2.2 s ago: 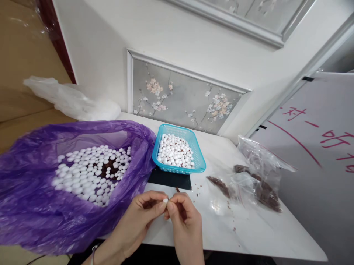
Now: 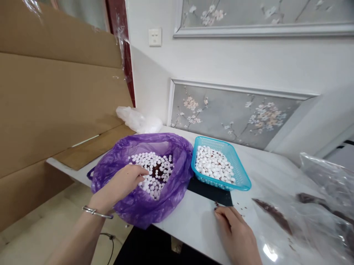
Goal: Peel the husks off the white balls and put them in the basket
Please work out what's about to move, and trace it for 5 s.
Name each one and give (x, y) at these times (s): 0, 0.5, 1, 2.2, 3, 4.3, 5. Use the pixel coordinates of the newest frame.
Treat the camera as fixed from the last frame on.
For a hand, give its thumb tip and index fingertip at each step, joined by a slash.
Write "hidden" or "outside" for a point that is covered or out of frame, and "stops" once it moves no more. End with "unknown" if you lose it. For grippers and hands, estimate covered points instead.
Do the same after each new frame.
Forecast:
left hand: (144, 175)/(151, 174) (153, 172)/(157, 170) (212, 203)/(214, 202) (211, 201)/(213, 211) (206, 198)/(207, 195) (178, 169)/(183, 165) (184, 181)/(184, 176)
right hand: (218, 212)/(215, 214) (217, 214)/(215, 220) (220, 209)/(217, 215) (216, 206)/(214, 214) (232, 207)/(226, 209) (224, 208)/(221, 208) (220, 208)/(217, 206)

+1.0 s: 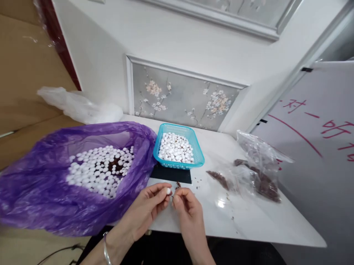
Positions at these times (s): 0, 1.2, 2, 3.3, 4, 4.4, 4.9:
small white ball: hidden hidden hidden hidden (135, 174) (171, 187) (169, 190)
left hand: (169, 191)/(172, 189) (169, 189)/(170, 198) (164, 188)/(166, 184) (133, 165)/(140, 159) (138, 177)/(139, 171) (171, 187)/(174, 184) (170, 187)/(171, 191)
right hand: (176, 194)/(174, 200) (173, 192)/(172, 200) (188, 188)/(183, 191) (182, 191)/(181, 191) (179, 192)/(177, 191) (183, 189)/(178, 189) (173, 193)/(175, 192)

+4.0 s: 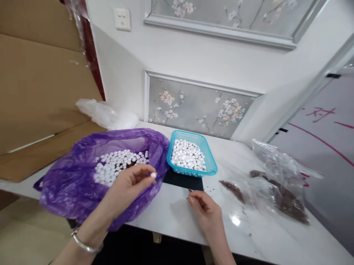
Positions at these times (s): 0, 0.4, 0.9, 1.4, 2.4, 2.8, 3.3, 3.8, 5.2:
small white ball: (153, 175) (185, 191) (183, 193) (183, 194) (183, 195) (180, 192) (182, 197) (184, 196) hidden
left hand: (155, 178)/(156, 173) (185, 191)/(188, 188) (184, 191)/(185, 195) (183, 191)/(186, 193) (185, 194)/(188, 194) (180, 191)/(183, 190) (186, 201)/(185, 194) (187, 204)/(187, 192) (120, 186)/(123, 187)
right hand: (192, 197)/(190, 196) (197, 195)/(191, 195) (187, 197)/(189, 197) (185, 199)/(188, 201) (184, 198)/(189, 194) (193, 196)/(192, 192) (203, 197)/(201, 195) (193, 193)/(190, 195) (197, 193)/(194, 192)

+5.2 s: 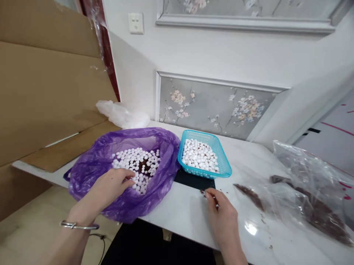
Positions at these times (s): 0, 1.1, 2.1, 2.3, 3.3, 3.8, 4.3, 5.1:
left hand: (134, 181)/(136, 182) (195, 190)/(196, 191) (195, 189)/(197, 190) (195, 194)/(195, 191) (202, 157)/(192, 143) (140, 175)/(144, 174) unknown
right hand: (208, 193)/(205, 192) (201, 197)/(198, 202) (212, 194)/(210, 193) (220, 196)/(216, 195) (209, 198)/(205, 198) (208, 198)/(204, 198) (210, 197)/(206, 197) (203, 198)/(201, 204)

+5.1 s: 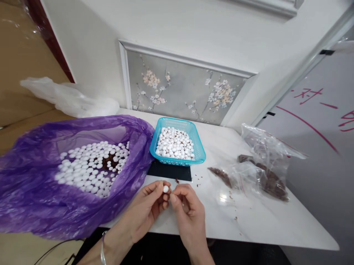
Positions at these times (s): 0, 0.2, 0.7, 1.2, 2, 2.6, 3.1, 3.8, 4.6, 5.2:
left hand: (168, 185)/(170, 189) (167, 185)/(168, 191) (168, 186)/(167, 193) (168, 189)/(166, 196) (164, 187)/(166, 186) (168, 187)/(169, 185) (147, 151)/(153, 139) (99, 163)/(105, 162) (165, 190)/(166, 192) (165, 189)/(167, 190)
right hand: (174, 195)/(171, 202) (173, 195)/(169, 202) (172, 196)/(169, 203) (172, 196)/(170, 203) (186, 186)/(183, 185) (179, 183)/(176, 187) (180, 190)/(179, 189) (179, 190)/(177, 187) (173, 197)/(171, 202) (172, 198)/(170, 202)

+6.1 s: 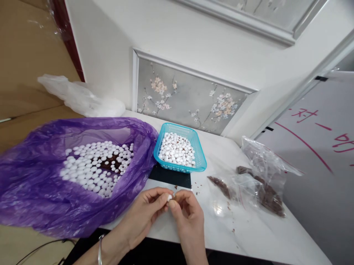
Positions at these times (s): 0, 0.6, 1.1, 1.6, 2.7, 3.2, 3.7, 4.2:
small white ball: (169, 197) (168, 198) (167, 199) (171, 190) hidden hidden hidden hidden
left hand: (170, 194)/(173, 196) (171, 202)/(173, 194) (171, 201)/(174, 196) (173, 190)/(179, 183) (118, 162)/(124, 164) (172, 195)/(174, 193) (168, 193)/(171, 201) (168, 193)/(172, 197)
right hand: (174, 200)/(174, 200) (183, 200)/(181, 197) (185, 191)/(181, 185) (181, 190)/(177, 191) (176, 195)/(175, 195) (185, 200)/(183, 198) (175, 203)/(174, 207) (174, 204)/(173, 209)

